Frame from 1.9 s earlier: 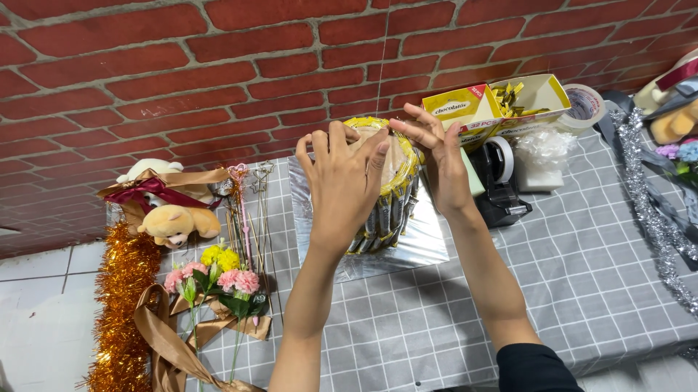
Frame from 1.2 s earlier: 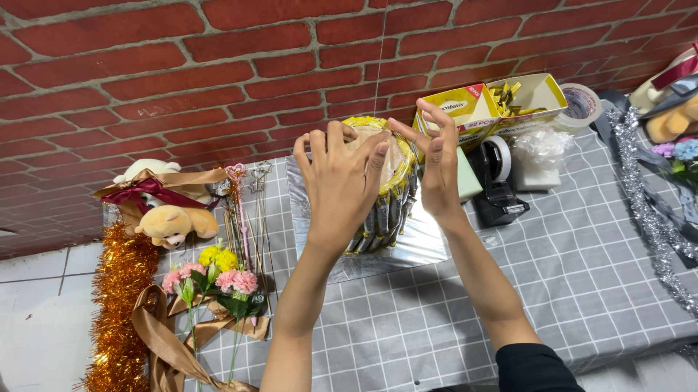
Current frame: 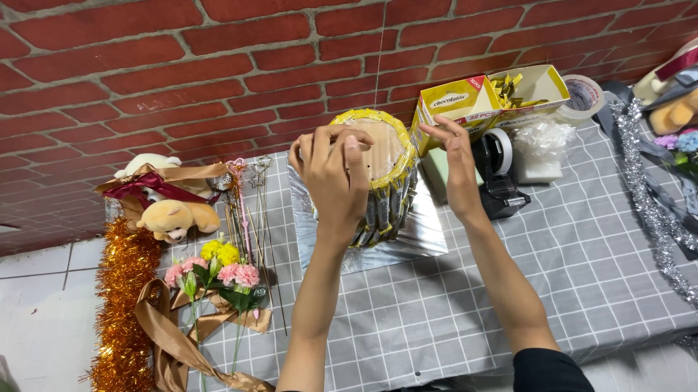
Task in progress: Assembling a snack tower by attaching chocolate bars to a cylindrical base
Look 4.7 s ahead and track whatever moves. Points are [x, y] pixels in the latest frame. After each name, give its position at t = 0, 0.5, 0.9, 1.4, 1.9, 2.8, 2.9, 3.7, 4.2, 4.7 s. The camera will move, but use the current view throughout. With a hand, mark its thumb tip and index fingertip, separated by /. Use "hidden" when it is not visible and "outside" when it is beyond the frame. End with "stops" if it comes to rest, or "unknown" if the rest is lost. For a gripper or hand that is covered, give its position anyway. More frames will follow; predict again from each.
clear tape strip: hidden hidden hidden [518, 198] [521, 210] [368, 191] [364, 188] [368, 188] [362, 189] [359, 192]
left hand: [354, 139]/[370, 147] [322, 210]/[355, 193] [333, 203]/[361, 184] [342, 195]/[362, 180] [340, 198]/[360, 190] [373, 226]/[369, 210] [367, 225]/[360, 213] [359, 227]/[352, 229] [343, 221]/[339, 225] [345, 222]/[340, 232]
right hand: [460, 139]/[424, 124] [526, 190]/[524, 188] [516, 187]/[515, 188] [528, 197]/[520, 208] [526, 212]/[526, 219] [416, 236]/[365, 213] [409, 233]/[359, 216] [398, 225]/[356, 206] [369, 219]/[360, 190] [377, 184]/[379, 185]

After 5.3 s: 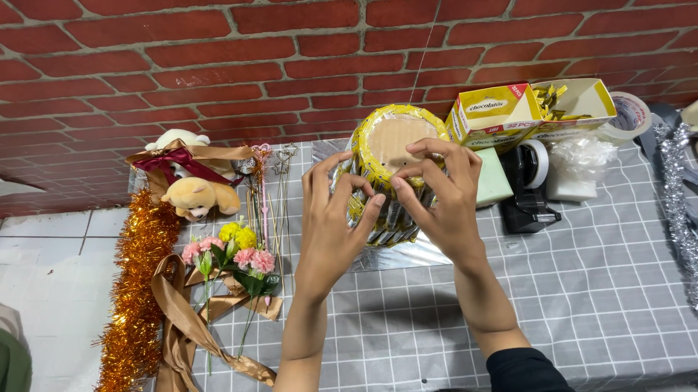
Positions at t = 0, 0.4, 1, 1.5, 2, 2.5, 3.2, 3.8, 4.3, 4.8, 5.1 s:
clear tape strip: hidden hidden hidden hidden hidden hidden [548, 201] [552, 222] [534, 199] [384, 177] [375, 183]
left hand: [381, 196]/[368, 196] [389, 191]/[370, 188] [387, 189]/[368, 186] [390, 190]/[368, 185] [385, 197]/[396, 171] [378, 197]/[385, 168] [386, 199]/[396, 172] [384, 199]/[393, 173] [367, 191]/[357, 156] [389, 207]/[375, 176] [376, 192]/[370, 192]
right hand: [393, 177]/[400, 178] [394, 172]/[400, 176] [396, 169]/[410, 148] [418, 181]/[388, 164] [502, 171]/[472, 132] [514, 189]/[516, 170] [555, 199]/[547, 207] [553, 225]/[554, 232] [543, 208]/[545, 187] [400, 195]/[385, 184] [391, 194]/[379, 188]

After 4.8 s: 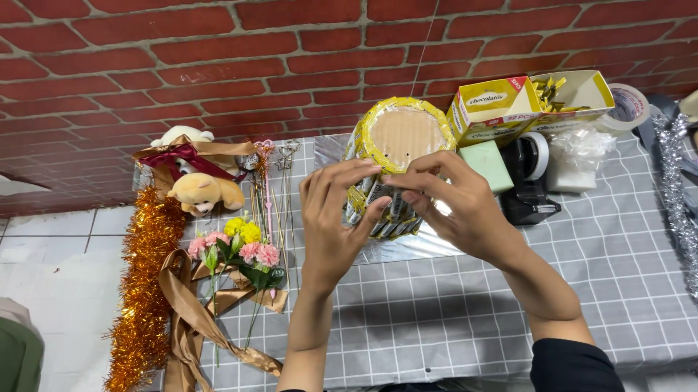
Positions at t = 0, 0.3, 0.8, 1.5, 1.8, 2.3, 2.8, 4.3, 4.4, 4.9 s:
clear tape strip: [387, 171] [379, 177] [375, 179] [372, 164] [371, 170] [369, 159] [371, 166] [374, 163] [375, 164] hidden
left hand: [392, 201]/[379, 170] [379, 186]/[374, 186] [367, 183]/[364, 186] [370, 177]/[341, 159] [368, 171]/[367, 186] [353, 165]/[354, 182] [361, 167]/[364, 182] [365, 171]/[360, 189] [365, 172]/[357, 187] [344, 167]/[362, 139]
right hand: [403, 188]/[389, 178] [394, 188]/[382, 182] [379, 190]/[381, 176] [384, 162]/[390, 165] [381, 166]/[389, 172] [390, 146]/[397, 154] [373, 165]/[383, 163] [387, 151]/[394, 150] [390, 150]/[395, 145] [476, 172]/[472, 177]

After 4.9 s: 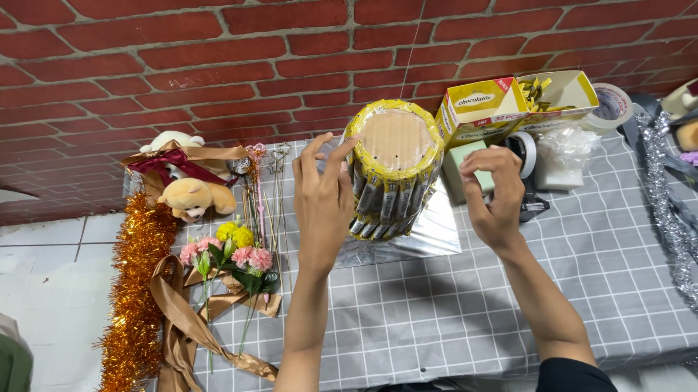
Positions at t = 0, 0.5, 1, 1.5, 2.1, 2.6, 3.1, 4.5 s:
clear tape strip: hidden hidden [532, 194] [540, 212] [555, 212] [476, 142] [351, 128] [343, 131]
left hand: [337, 168]/[354, 139] [355, 172]/[363, 151] [367, 183]/[382, 168] [369, 180]/[384, 166] [368, 193]/[375, 170] [356, 188]/[358, 152] [343, 167]/[327, 127] [342, 134]/[344, 153]
right hand: [468, 171]/[463, 175] [536, 203]/[542, 196] [537, 197]/[534, 199] [540, 216]/[533, 221] [572, 209]/[563, 207] [489, 150]/[485, 119] [378, 132]/[358, 96] [356, 127]/[352, 102]

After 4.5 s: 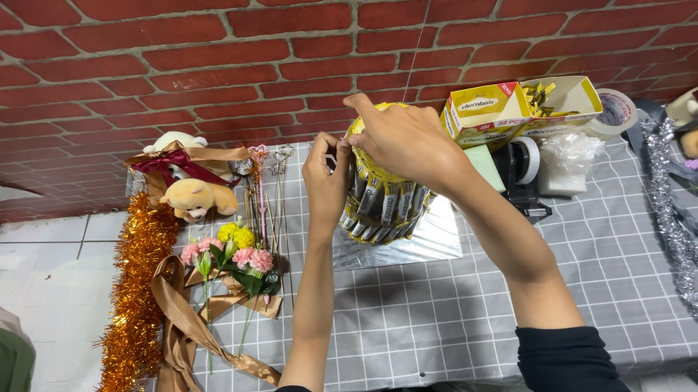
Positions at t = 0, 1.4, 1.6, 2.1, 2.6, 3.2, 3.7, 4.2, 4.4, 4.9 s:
clear tape strip: hidden hidden [539, 200] [542, 205] [543, 215] [550, 214] [524, 170] [383, 98] [354, 119] [351, 124]
left hand: [344, 139]/[346, 158] [357, 151]/[359, 137] [359, 151]/[362, 137] [359, 152]/[361, 133] [360, 151]/[362, 133] [360, 151]/[357, 130] [356, 154]/[355, 141] [345, 146]/[344, 142] [341, 141]/[347, 142] [337, 134]/[349, 142]
right hand: [358, 133]/[354, 108] [539, 193]/[540, 183] [546, 202]/[546, 198] [551, 207]/[542, 215] [541, 219]/[538, 224] [552, 219]/[551, 224] [541, 168]/[539, 160] [384, 117]/[386, 76] [363, 120]/[362, 91] [364, 128]/[353, 96]

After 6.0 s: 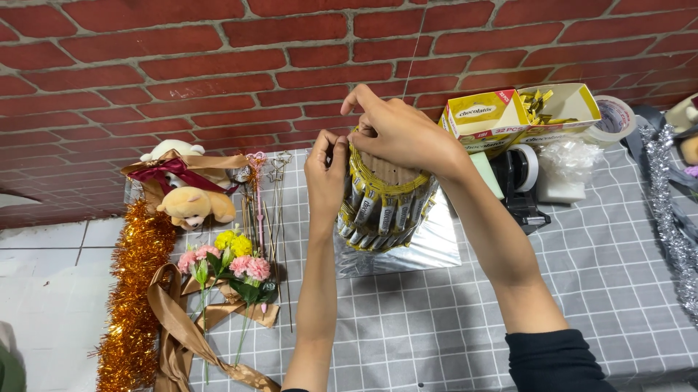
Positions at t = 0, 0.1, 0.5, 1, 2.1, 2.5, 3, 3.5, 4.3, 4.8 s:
clear tape strip: hidden hidden hidden hidden [537, 205] [541, 219] [544, 227] [523, 191] [353, 124] [357, 125]
left hand: [342, 140]/[347, 156] [341, 139]/[345, 156] [341, 140]/[337, 159] [349, 156]/[358, 134] [356, 154]/[362, 133] [354, 153]/[361, 133] [355, 152]/[362, 132] [352, 153]/[351, 125] [350, 152]/[343, 123] [348, 152]/[350, 126]
right hand: [358, 142]/[349, 114] [360, 141]/[355, 118] [366, 143]/[354, 118] [463, 141]/[459, 137] [538, 209]/[535, 214] [548, 221]/[539, 231] [539, 237]/[539, 243] [538, 188]/[533, 180] [365, 126]/[357, 102] [366, 124]/[357, 98]

